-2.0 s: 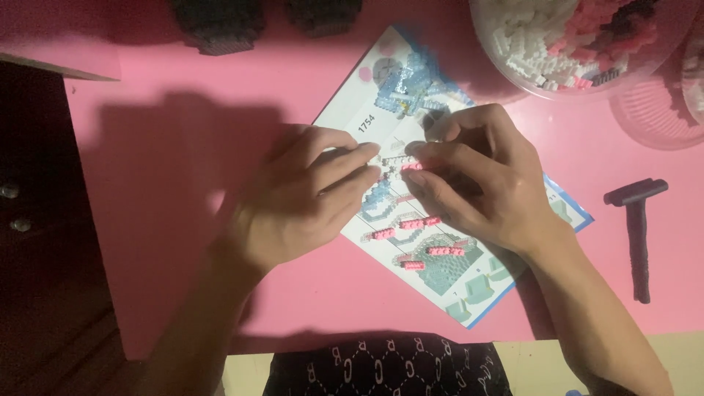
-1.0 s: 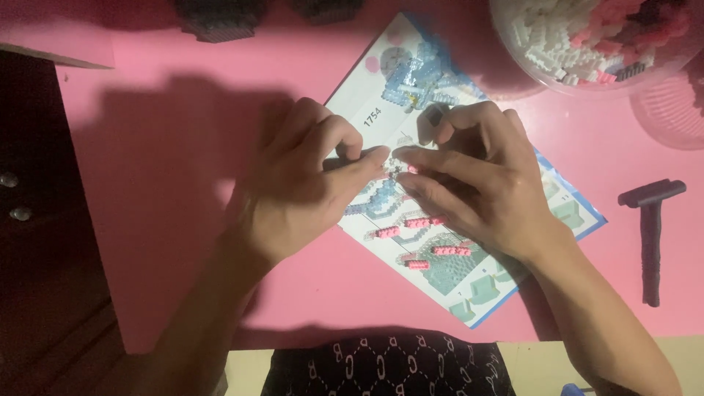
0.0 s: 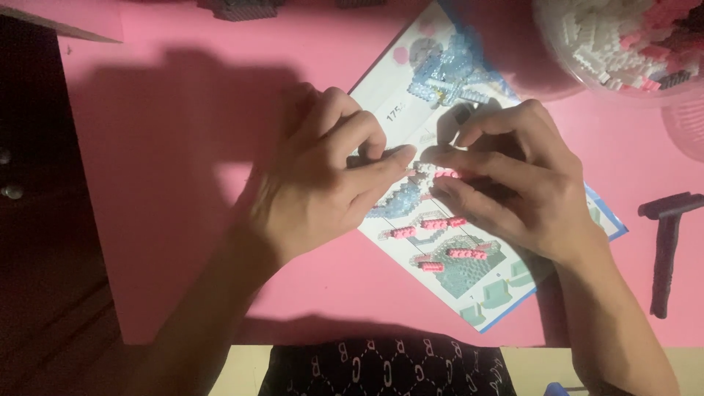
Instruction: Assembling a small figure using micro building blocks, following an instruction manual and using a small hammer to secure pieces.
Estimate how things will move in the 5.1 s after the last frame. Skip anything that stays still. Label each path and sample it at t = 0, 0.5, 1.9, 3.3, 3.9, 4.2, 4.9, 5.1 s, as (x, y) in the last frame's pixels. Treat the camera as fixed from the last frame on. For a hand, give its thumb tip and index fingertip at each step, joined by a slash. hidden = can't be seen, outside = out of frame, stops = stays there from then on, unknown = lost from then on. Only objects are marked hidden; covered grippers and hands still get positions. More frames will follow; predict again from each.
white and pink micro block assembly: (438, 172) (430, 170) (430, 173) hidden (446, 176) (466, 183) (461, 190) (462, 192)
left hand: (407, 155)/(399, 154) (412, 155)/(395, 155) (407, 156)/(392, 160) (404, 153)/(392, 166) (392, 157)/(378, 148) (368, 128)/(359, 138) (281, 168)/(271, 166) (284, 157)/(273, 147)
right hand: (439, 190)/(432, 154) (436, 185)/(431, 152) (428, 196)/(430, 148) (417, 188)/(434, 180) (443, 195)/(450, 170) (462, 193)/(472, 173) (460, 202)/(474, 185) (459, 210)/(466, 180)

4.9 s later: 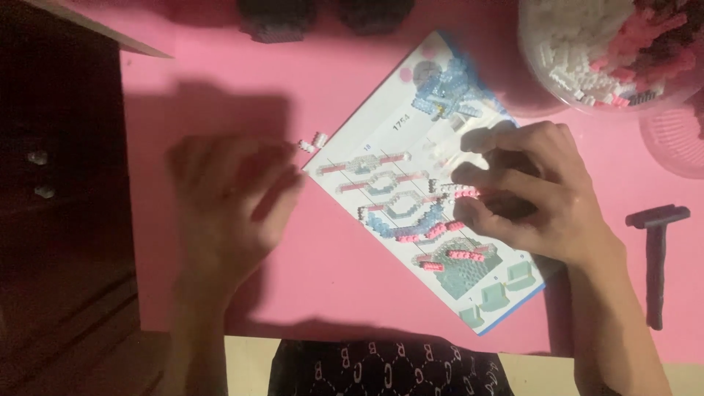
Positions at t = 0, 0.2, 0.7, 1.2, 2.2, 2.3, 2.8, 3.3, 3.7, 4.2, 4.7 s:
white and pink micro block assembly: (459, 190) (459, 192) (461, 195) (460, 196) (458, 197) (456, 196) (452, 196) (453, 200) (453, 204) (457, 202) (459, 202)
small white micro block: (306, 146) (306, 146) (297, 148) hidden hidden (411, 160) stops
left hand: (301, 164)/(293, 160) (304, 155)/(295, 144) (298, 140)/(293, 147) (286, 146)/(291, 149) (417, 144)/(407, 152) (410, 139)/(395, 150) (407, 164)/(384, 155) (396, 146)/(381, 161) (406, 145)/(387, 154) (408, 146)/(386, 156) (372, 150)/(390, 158)
right hand: (457, 201)/(470, 187) (457, 209)/(463, 181) (471, 206)/(463, 182) (488, 195)/(487, 182) (452, 218)/(449, 182) (450, 216)/(447, 182) (450, 219)/(442, 182) (448, 222)/(444, 186) (447, 227)/(441, 189) (469, 237)/(443, 216) (458, 213)/(485, 218)

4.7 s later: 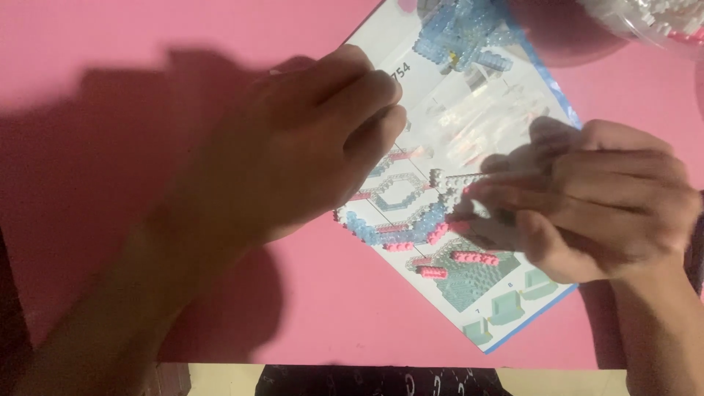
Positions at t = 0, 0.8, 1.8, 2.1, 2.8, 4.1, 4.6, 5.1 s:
left hand: (342, 112)/(367, 123) (402, 131)/(395, 153) (372, 227)/(419, 195) (373, 235)/(421, 195) (375, 233)/(422, 195) (396, 230)/(418, 196) (414, 244)/(413, 194) (420, 255)/(409, 191)
right hand: (461, 201)/(505, 210) (464, 193)/(480, 173) (464, 230)/(454, 199) (462, 229)/(456, 200) (467, 219)/(474, 194) (512, 205)/(489, 182) (511, 196)/(488, 172) (490, 181)/(487, 177)

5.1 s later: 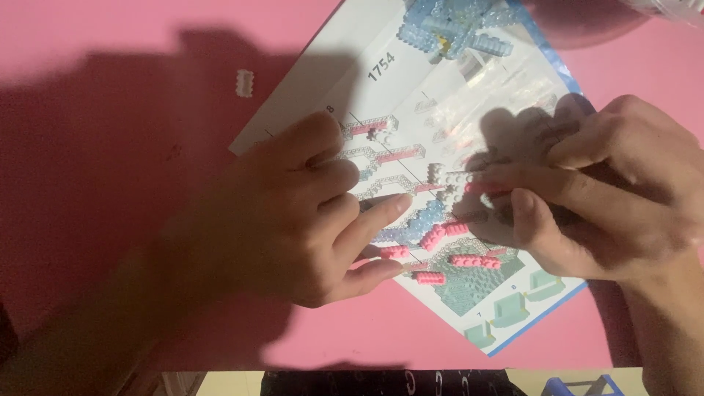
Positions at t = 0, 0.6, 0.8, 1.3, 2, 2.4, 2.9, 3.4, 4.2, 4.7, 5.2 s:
left hand: (413, 259)/(399, 191) (413, 265)/(397, 192) (416, 267)/(397, 193) (414, 264)/(398, 191) (412, 264)/(394, 193) (412, 264)/(393, 194) (412, 270)/(396, 187) (422, 267)/(365, 201) (350, 104)/(348, 135) (346, 107)/(349, 153) (346, 140)/(366, 138)
right hand: (489, 176)/(486, 172) (502, 215)/(481, 185) (496, 207)/(480, 178) (477, 217)/(461, 183) (460, 218)/(452, 188) (458, 217)/(447, 186) (468, 216)/(450, 178) (457, 206)/(436, 172) (453, 212)/(454, 151) (452, 193)/(452, 153) (449, 199)/(444, 156)

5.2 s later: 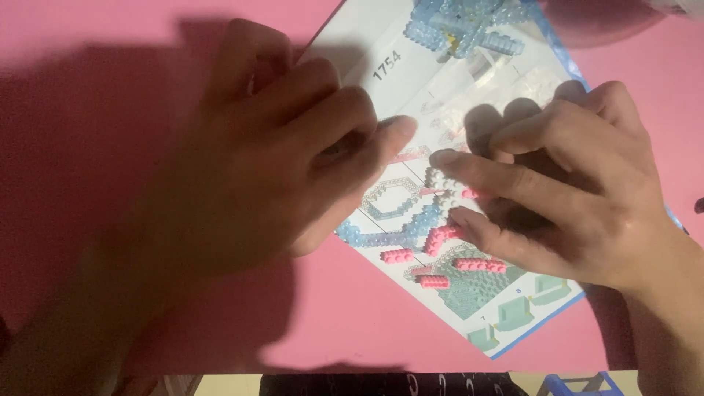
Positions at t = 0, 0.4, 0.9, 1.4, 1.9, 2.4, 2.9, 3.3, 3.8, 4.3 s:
white and pink micro block assembly: (453, 190) (456, 196) (455, 199) (455, 201) (457, 200) (453, 197) (440, 190) (440, 199) (440, 188) (464, 184)
left hand: (345, 139)/(366, 139) (334, 128)/(377, 137) (415, 134)/(446, 132) (400, 135)/(408, 148) (414, 162)/(415, 158) (415, 142)/(404, 162) (412, 140)/(415, 155) (413, 144)/(422, 154) (422, 168)/(402, 157) (356, 65)/(322, 71)
right hand: (452, 201)/(446, 157) (447, 215)/(449, 165) (443, 215)/(456, 172) (447, 219)/(450, 172) (446, 226)/(454, 176) (445, 218)/(460, 178) (434, 218)/(457, 179) (457, 227)/(449, 182) (476, 208)/(447, 175) (452, 213)/(457, 148)

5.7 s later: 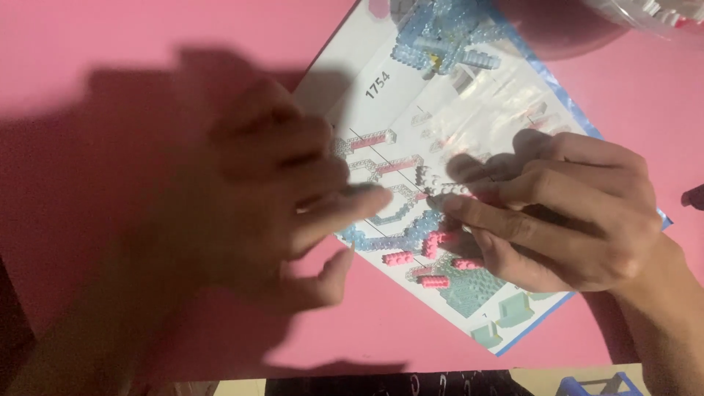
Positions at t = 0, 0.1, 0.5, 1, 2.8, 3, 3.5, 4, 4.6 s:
white and pink micro block assembly: (449, 189) (449, 189) (449, 189) (449, 189) (459, 197) (460, 195) (465, 196) (471, 196) (471, 196)
left hand: (341, 245)/(364, 199) (346, 254)/(376, 207) (355, 246)/(392, 195) (341, 250)/(393, 204) (348, 242)/(394, 203) (352, 241)/(394, 202) (346, 241)/(401, 209) (355, 241)/(399, 210) (354, 242)/(401, 211)
right hand: (458, 227)/(452, 205) (446, 221)/(447, 202) (487, 229)/(464, 218) (484, 232)/(471, 212) (459, 214)/(475, 191) (466, 210)/(475, 182) (502, 238)/(488, 217) (487, 242)/(473, 217) (466, 247)/(463, 220)

